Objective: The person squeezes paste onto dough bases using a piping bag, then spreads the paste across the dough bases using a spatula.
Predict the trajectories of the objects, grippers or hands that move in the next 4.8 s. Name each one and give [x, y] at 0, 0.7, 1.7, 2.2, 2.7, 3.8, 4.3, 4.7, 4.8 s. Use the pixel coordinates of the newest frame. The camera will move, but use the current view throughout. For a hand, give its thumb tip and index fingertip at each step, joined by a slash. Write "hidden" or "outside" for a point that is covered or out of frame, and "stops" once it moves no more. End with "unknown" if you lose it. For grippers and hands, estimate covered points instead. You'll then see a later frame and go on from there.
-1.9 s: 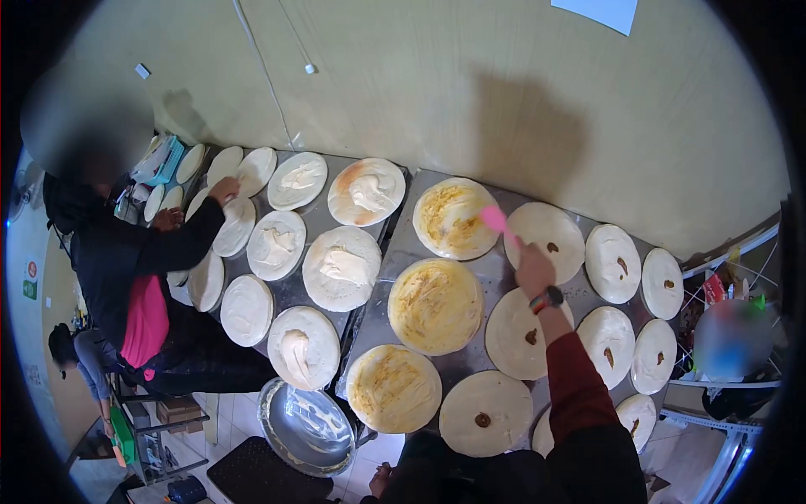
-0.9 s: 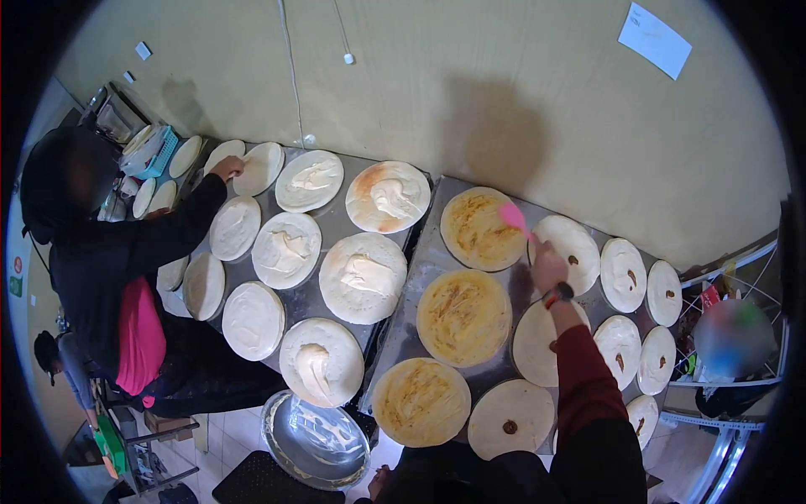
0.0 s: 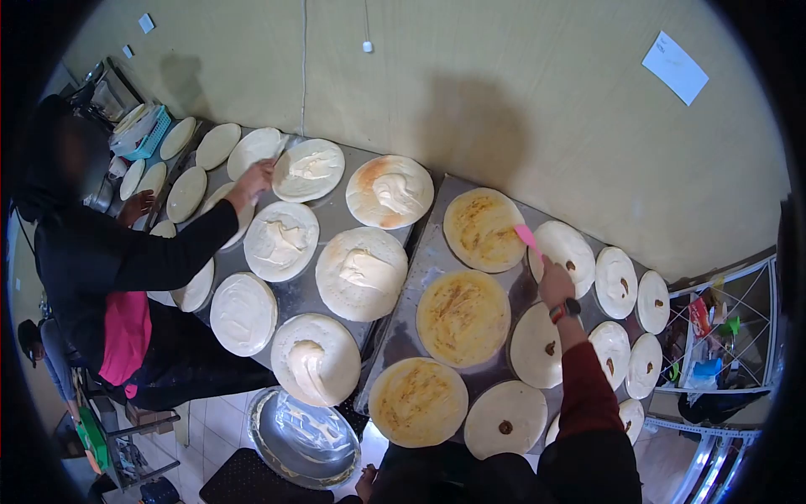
pink spatula: [529, 239] [482, 263] [529, 244] [517, 261] [521, 222] [498, 275] [467, 254] [479, 264] [485, 270]
right hand: [549, 275]/[547, 258] [508, 291]/[503, 275] [538, 288]/[536, 266] [540, 303]/[536, 279] [536, 263]/[534, 241] [518, 311]/[519, 292] [490, 280]/[488, 266] [505, 297]/[501, 280] [513, 305]/[509, 286]

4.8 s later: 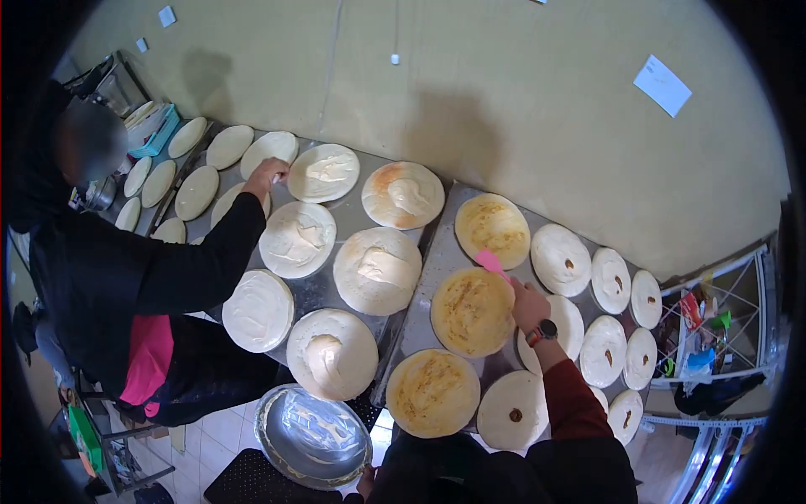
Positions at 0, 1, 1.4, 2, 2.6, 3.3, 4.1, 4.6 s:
pink spatula: [495, 266] [549, 343] [546, 338] [575, 333] [535, 358] [546, 370] [576, 341] [567, 369]
right hand: [521, 297]/[517, 281] [564, 371]/[560, 357] [563, 363]/[559, 351] [580, 366]/[576, 354] [561, 371]/[555, 359] [572, 379]/[565, 370] [593, 366]/[587, 356] [590, 391]/[588, 375]

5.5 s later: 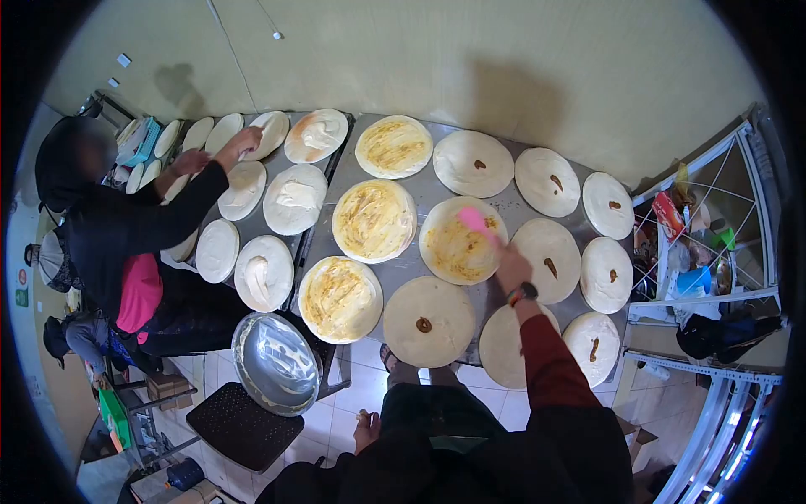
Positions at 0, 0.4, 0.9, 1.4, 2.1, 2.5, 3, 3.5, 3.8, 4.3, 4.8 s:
pink spatula: [480, 226] [478, 211] [486, 208] [507, 254] [492, 245] [500, 264] [460, 296] [497, 274] [451, 226] [496, 220] [502, 263]
right hand: [503, 261]/[494, 241] [503, 248]/[492, 228] [509, 240]/[501, 221] [534, 283]/[528, 271] [513, 283]/[507, 273] [518, 296]/[513, 288] [491, 314]/[485, 302] [530, 293]/[516, 280] [488, 255]/[474, 238] [525, 254]/[518, 234] [515, 298]/[513, 287]

